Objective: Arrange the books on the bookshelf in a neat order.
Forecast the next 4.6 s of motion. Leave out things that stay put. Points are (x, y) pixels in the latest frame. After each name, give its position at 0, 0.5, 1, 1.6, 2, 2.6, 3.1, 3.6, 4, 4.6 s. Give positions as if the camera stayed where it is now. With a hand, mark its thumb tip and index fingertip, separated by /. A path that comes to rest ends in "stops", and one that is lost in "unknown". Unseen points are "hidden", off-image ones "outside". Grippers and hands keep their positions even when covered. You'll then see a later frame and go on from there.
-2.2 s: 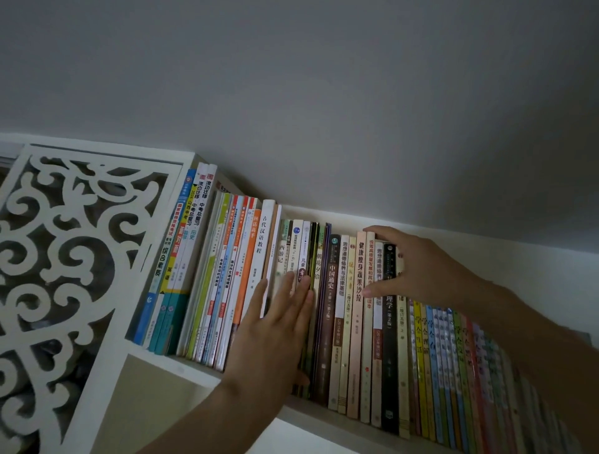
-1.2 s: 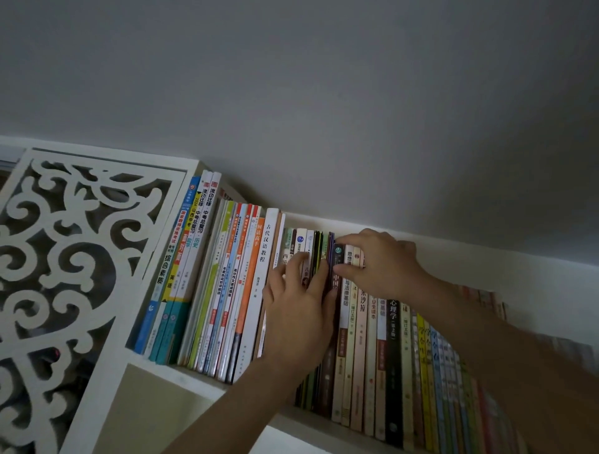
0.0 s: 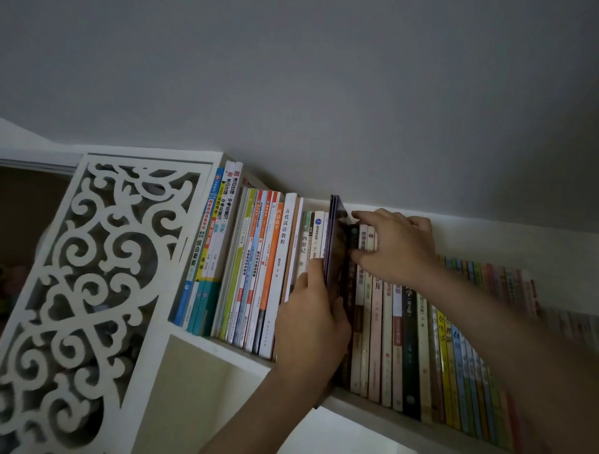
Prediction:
thin dark purple bird encyclopedia: (332, 290) (252, 302) (269, 299) (260, 286) (276, 285) (325, 272) (341, 291) (336, 296) stops
left hand: (341, 290)/(330, 260) (239, 290)/(240, 245) (258, 287)/(259, 247) (250, 267)/(262, 226) (268, 253)/(279, 212) (327, 257)/(325, 230) (354, 283)/(335, 244) (335, 327)/(339, 265) (336, 343)/(332, 266) (410, 246)/(391, 219)
right hand: (349, 243)/(353, 204) (331, 233)/(334, 203) (341, 238)/(348, 207) (341, 236)/(347, 207) (337, 239)/(351, 214) (345, 248)/(347, 205) (345, 256)/(348, 211) (369, 262)/(374, 236) (381, 272)/(375, 237) (388, 284)/(387, 231)

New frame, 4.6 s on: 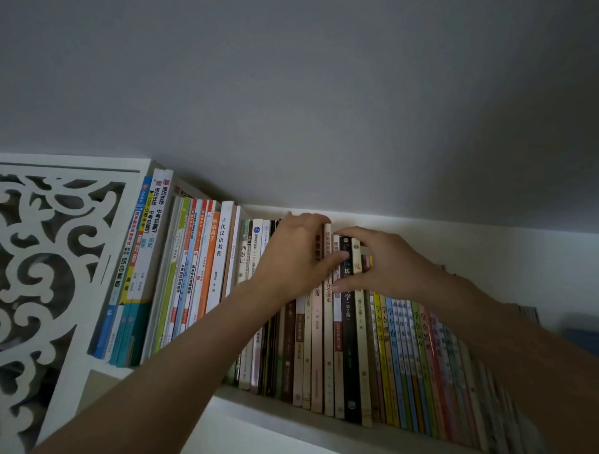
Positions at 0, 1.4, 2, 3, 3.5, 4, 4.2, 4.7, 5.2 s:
pair of cream and pale pink paperbacks: (323, 316) (269, 299) (229, 297) (178, 311) (186, 316) (189, 316) (178, 314) (174, 315) (186, 301)
left hand: (347, 249)/(329, 223) (259, 301)/(233, 263) (211, 297)/(185, 264) (156, 307)/(136, 277) (155, 311)/(144, 281) (162, 311)/(153, 277) (161, 310)/(144, 274) (154, 315)/(136, 277) (165, 295)/(150, 258)
right hand: (328, 289)/(327, 235) (344, 325)/(333, 236) (339, 316)/(326, 237) (273, 270)/(288, 219) (277, 269)/(290, 221) (279, 267)/(294, 223) (277, 268)/(294, 225) (264, 251)/(272, 212) (269, 244)/(281, 218)

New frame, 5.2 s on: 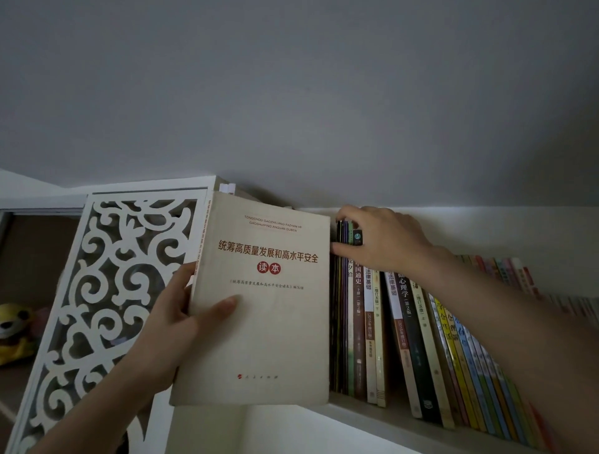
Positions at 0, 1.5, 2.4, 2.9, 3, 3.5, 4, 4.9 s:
pair of cream and pale pink paperbacks: (259, 301) (260, 293) (257, 291) (277, 303) (275, 302) (274, 298) (268, 302) (400, 290)
left hand: (243, 296)/(227, 263) (240, 278)/(232, 244) (239, 300)/(235, 250) (269, 312)/(258, 272) (259, 299)/(249, 264) (258, 290)/(241, 255) (249, 304)/(237, 268) (369, 300)/(351, 259)
right hand: (327, 245)/(337, 219) (326, 247)/(343, 220) (327, 242)/(344, 221) (334, 243)/(345, 221) (334, 246)/(347, 222) (326, 248)/(348, 223) (330, 248)/(337, 217) (452, 276)/(451, 265)

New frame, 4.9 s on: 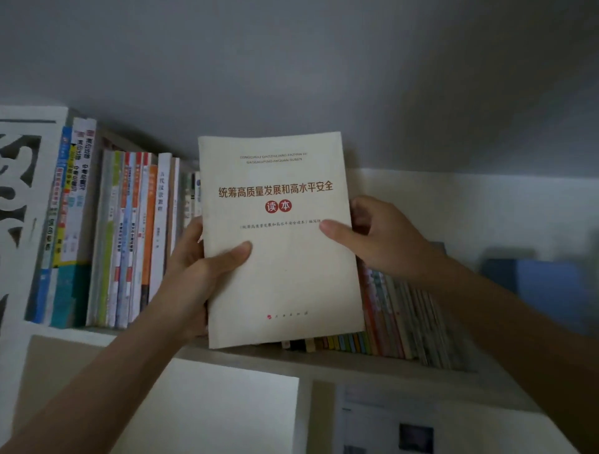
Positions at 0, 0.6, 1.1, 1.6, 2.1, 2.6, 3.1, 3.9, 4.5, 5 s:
pair of cream and pale pink paperbacks: (279, 239) (429, 263) (462, 275) (442, 280) (437, 281) (401, 270) (412, 277) (411, 277) (414, 273) (397, 262)
bunch of brown, cream and black textbooks: (276, 266) (276, 266) (276, 266) (276, 266) (276, 266) (273, 268) (280, 269) (287, 269) (312, 269) (299, 262)
left hand: (248, 248)/(234, 210) (397, 273)/(371, 236) (434, 283)/(406, 247) (410, 286)/(375, 243) (277, 306)/(244, 268) (301, 301)/(253, 265) (313, 295)/(260, 257) (316, 304)/(272, 230) (345, 280)/(329, 235) (372, 278)/(345, 257)
right hand: (322, 224)/(327, 216) (470, 252)/(471, 241) (507, 269)/(500, 252) (470, 288)/(462, 280) (451, 288)/(451, 287) (423, 285)/(426, 267) (439, 291)/(432, 269) (443, 293)/(437, 259) (438, 292)/(441, 281) (426, 280)/(425, 263)

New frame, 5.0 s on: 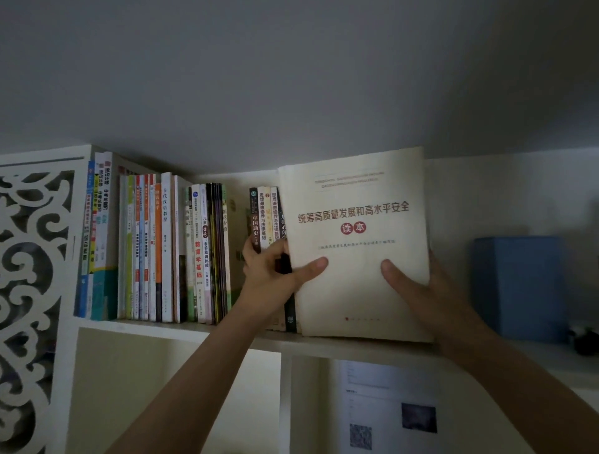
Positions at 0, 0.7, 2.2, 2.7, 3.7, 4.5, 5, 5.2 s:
pair of cream and pale pink paperbacks: (358, 246) (275, 249) (156, 255) (162, 261) (177, 246) (195, 243) (225, 246) (235, 254)
bunch of brown, cream and black textbooks: (271, 243) (271, 243) (271, 243) (254, 262) (273, 261) (274, 262) stops
left hand: (331, 262)/(313, 246) (251, 252)/(237, 237) (126, 250)/(119, 234) (132, 259)/(111, 249) (155, 230)/(131, 216) (191, 229)/(158, 216) (239, 247)/(216, 232) (253, 235)/(223, 211)
right hand: (383, 260)/(387, 246) (350, 260)/(384, 191) (231, 213)/(243, 188) (226, 218)/(232, 198) (238, 213)/(247, 187) (237, 207)/(255, 195) (247, 193)/(253, 189) (256, 184)/(257, 193)

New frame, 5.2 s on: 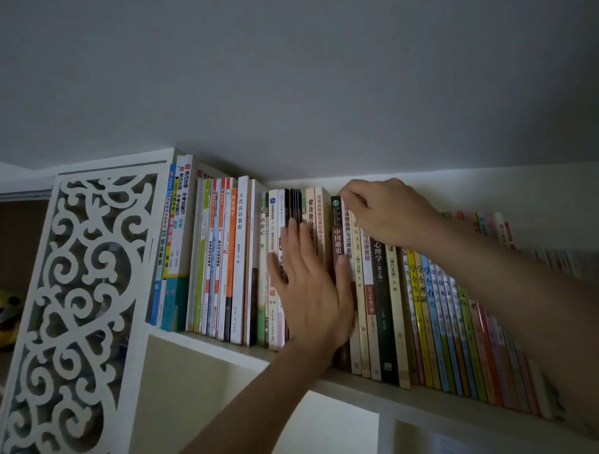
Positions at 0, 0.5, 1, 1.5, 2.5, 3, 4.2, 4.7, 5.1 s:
pair of cream and pale pink paperbacks: (320, 273) (309, 268) stops
bunch of brown, cream and black textbooks: (369, 288) (362, 287) (357, 283) (350, 279) stops
bunch of thin colorful children's books: (466, 316) (466, 316) (466, 316) (466, 316) (447, 300) (444, 304) (445, 294) stops
bunch of thin gray-white booklets: (566, 271) (566, 271) (566, 271) (566, 271) (567, 335) (558, 332) (533, 304) stops
left hand: (340, 251)/(303, 221) (338, 335)/(312, 248) (371, 355)/(353, 250) (382, 353)/(366, 241) (433, 343)/(409, 244) (503, 256)/(467, 196) (426, 360)/(405, 252) (339, 357)/(311, 252) (299, 329)/(289, 245)
right hand: (344, 189)/(342, 200) (363, 281)/(347, 191) (406, 347)/(399, 276) (364, 356)/(365, 295) (548, 409)/(544, 342) (542, 403)/(536, 343) (475, 372)/(506, 226) (349, 345)/(367, 212) (306, 315)/(319, 203)

